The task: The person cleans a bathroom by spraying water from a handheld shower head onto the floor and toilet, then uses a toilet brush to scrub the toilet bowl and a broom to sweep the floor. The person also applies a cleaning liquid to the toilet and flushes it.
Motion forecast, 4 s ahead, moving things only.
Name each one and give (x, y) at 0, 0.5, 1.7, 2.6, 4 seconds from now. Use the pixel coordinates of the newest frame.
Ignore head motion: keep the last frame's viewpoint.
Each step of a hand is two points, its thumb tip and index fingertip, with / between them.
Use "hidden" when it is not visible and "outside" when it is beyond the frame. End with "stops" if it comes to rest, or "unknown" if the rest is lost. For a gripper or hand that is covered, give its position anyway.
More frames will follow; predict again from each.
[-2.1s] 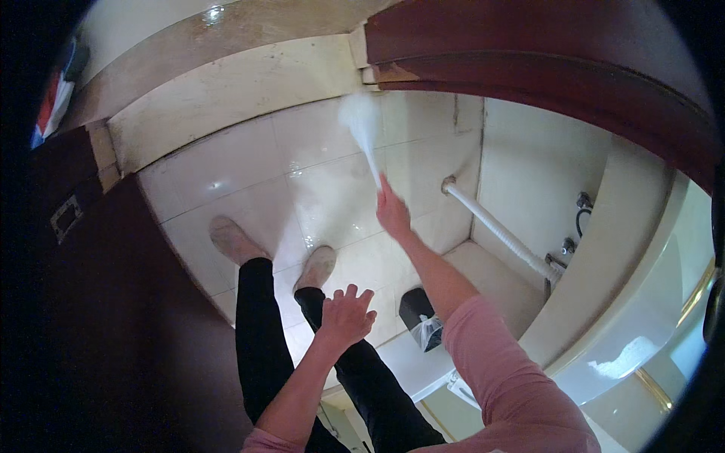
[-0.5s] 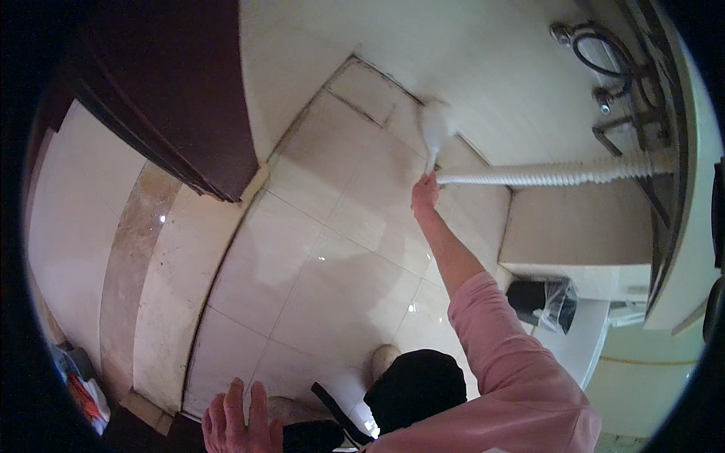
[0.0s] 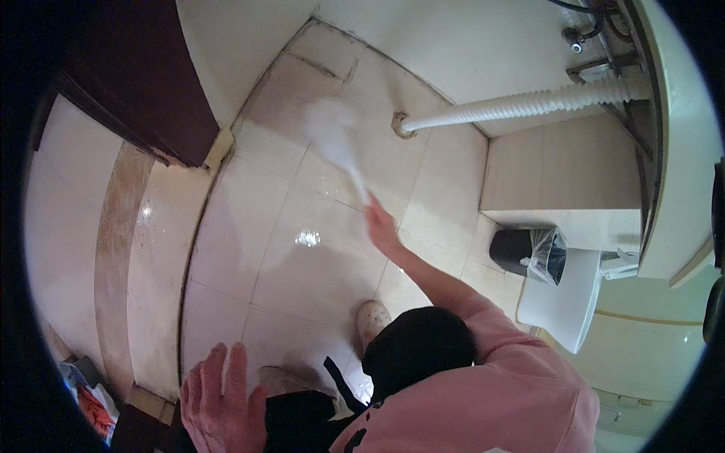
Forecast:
white long-handled brush: (340, 149) (412, 97) (485, 176) (476, 257) (249, 209)
left hand: (254, 390)/(237, 352) (262, 394)/(241, 361) (272, 381)/(266, 349) (273, 380)/(267, 348) outside/(263, 441)
right hand: (370, 211)/(372, 193) (441, 149)/(440, 140) (474, 217)/(476, 214) (464, 297)/(468, 291) (314, 193)/(291, 190)

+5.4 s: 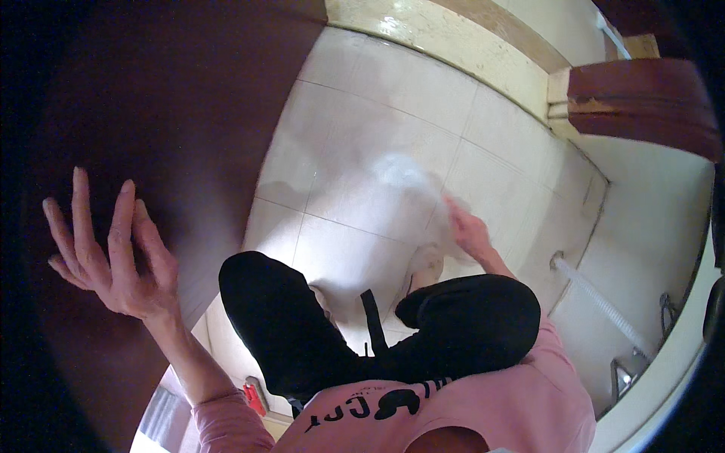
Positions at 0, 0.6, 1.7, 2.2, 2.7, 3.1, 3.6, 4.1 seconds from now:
white long-handled brush: (412, 178) (492, 237) (437, 295) (426, 300) (523, 324) (443, 314) (399, 285) (355, 234)
dark red wooden door: (159, 147) (159, 147) (159, 147) (159, 147) (234, 221) (335, 293) (496, 356) (496, 356)
left hand: (132, 199)/(130, 181) (183, 179)/(178, 158) (167, 294)/(164, 284) (164, 292)/(160, 280) (216, 304)/(203, 289) (342, 296)/(321, 274) (403, 345)/(392, 340) (339, 280)/(338, 273)
right hand: (453, 220)/(450, 200) (484, 288)/(490, 273) (434, 341)/(442, 331) (425, 341)/(435, 330) (491, 325)/(497, 322) (419, 353)/(433, 346) (402, 339)/(412, 319) (382, 331)/(390, 304)

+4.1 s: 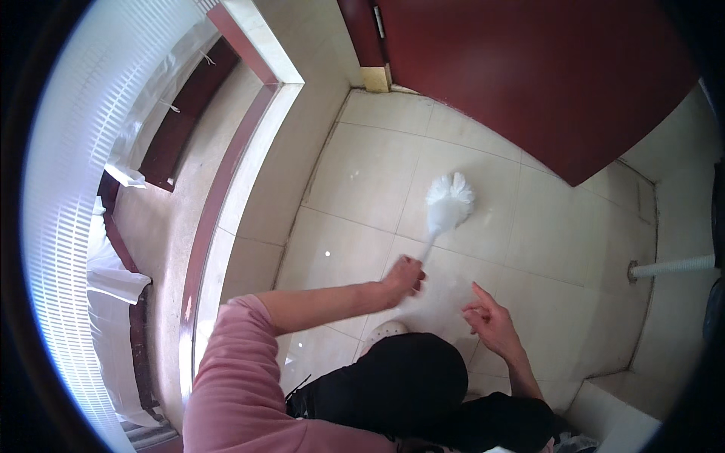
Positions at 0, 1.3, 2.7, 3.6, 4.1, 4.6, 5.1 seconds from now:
white long-handled brush: (443, 215) (346, 110) (454, 226) (508, 198) (553, 327) (521, 295) (614, 352)
left hand: (424, 262)/(422, 264) (339, 145)/(333, 129) (402, 275)/(420, 248) (465, 242)/(477, 218) (504, 335)/(511, 322) (518, 387)/(538, 372) (494, 385)/(523, 371)
right hand: (467, 315)/(475, 288) (490, 318)/(485, 311) (479, 321)/(474, 310) (492, 316)/(484, 311) (523, 357)/(515, 355) (514, 345)/(516, 339) (596, 367)/(589, 372)

